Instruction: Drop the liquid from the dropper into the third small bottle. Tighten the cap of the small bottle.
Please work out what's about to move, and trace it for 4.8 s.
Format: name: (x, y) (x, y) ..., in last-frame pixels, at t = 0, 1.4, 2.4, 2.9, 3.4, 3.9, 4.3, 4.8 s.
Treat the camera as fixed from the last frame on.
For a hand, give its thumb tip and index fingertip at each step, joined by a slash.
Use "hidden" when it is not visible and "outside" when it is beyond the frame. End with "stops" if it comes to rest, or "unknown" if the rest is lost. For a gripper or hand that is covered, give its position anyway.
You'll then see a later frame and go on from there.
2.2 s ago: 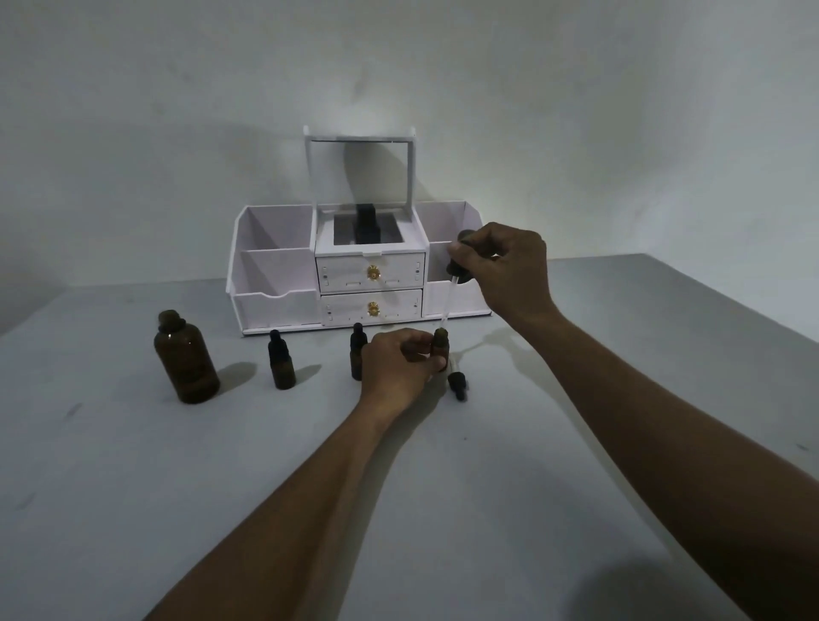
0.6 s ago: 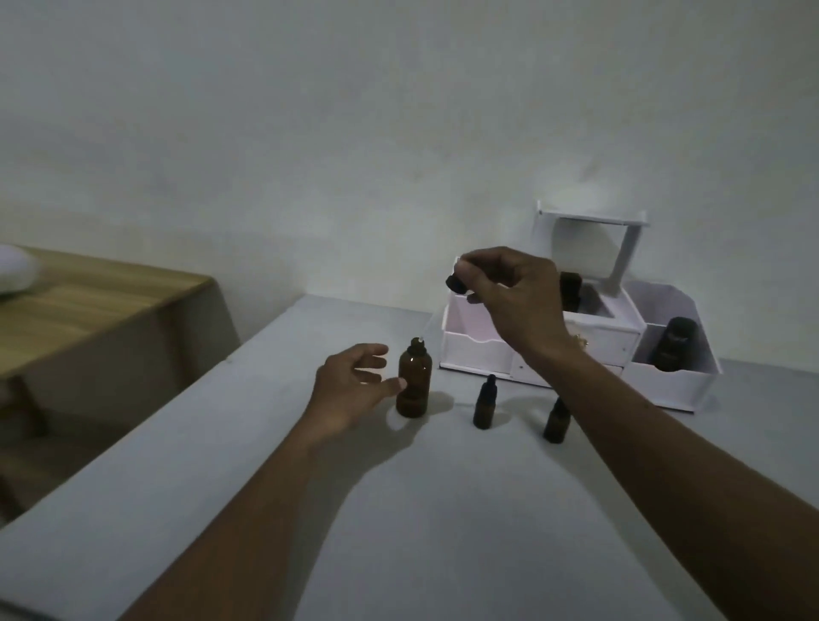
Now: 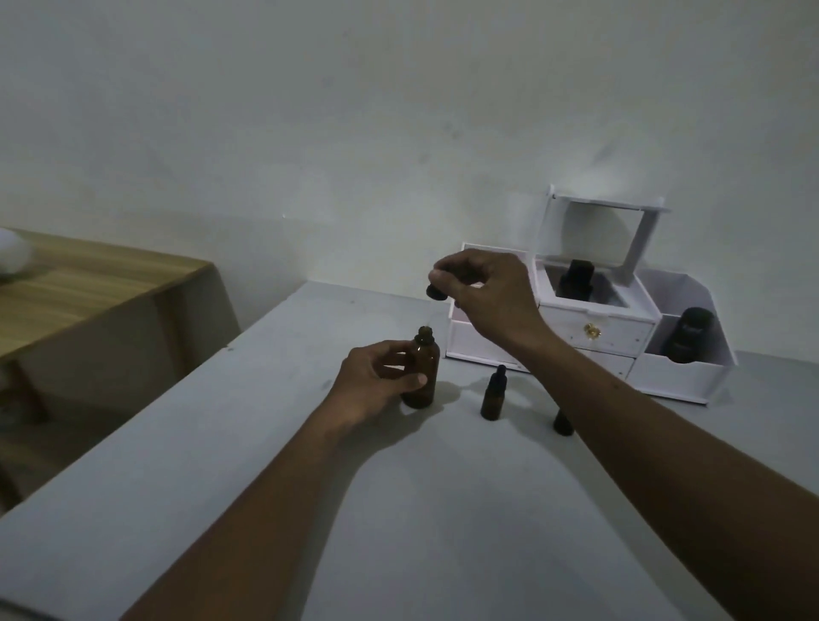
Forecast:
large black dropper cap with glass pipette: (439, 286) (427, 327) stops
small black dropper cap: (670, 476) (670, 476) (686, 388) (662, 410) (664, 408) (667, 412) stops
left hand: (424, 380)/(416, 346) (500, 382)/(493, 371) (662, 447)/(643, 411) (670, 441)/(649, 416) (674, 442)/(665, 421) stops
right hand: (434, 271)/(435, 270) (640, 426)/(619, 406) (700, 384)/(697, 370) (675, 405)/(667, 388) (674, 408)/(669, 382) (670, 411)/(670, 393) stops

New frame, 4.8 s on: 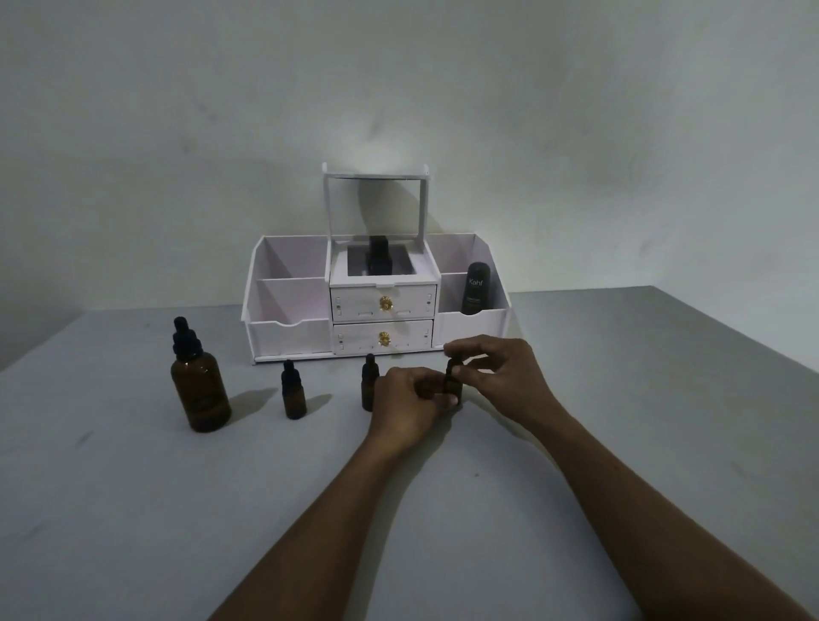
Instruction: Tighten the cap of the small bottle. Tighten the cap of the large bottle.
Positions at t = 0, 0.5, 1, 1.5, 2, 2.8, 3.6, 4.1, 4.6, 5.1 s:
small black dropper cap: (456, 365) (455, 364) (456, 364) (458, 361) (447, 363) (423, 368) stops
left hand: (459, 392)/(453, 373) (458, 391)/(454, 373) (458, 392)/(452, 373) (460, 405)/(443, 369) (221, 429)/(220, 417) (189, 414)/(188, 381) stops
right hand: (452, 365)/(448, 345) (449, 364)/(450, 348) (452, 361)/(452, 349) (451, 363)/(453, 340) (370, 339)/(368, 318) (196, 342)/(183, 310) (180, 344)/(174, 313) (177, 338)/(176, 306) (186, 345)/(169, 311) (188, 342)/(165, 310)

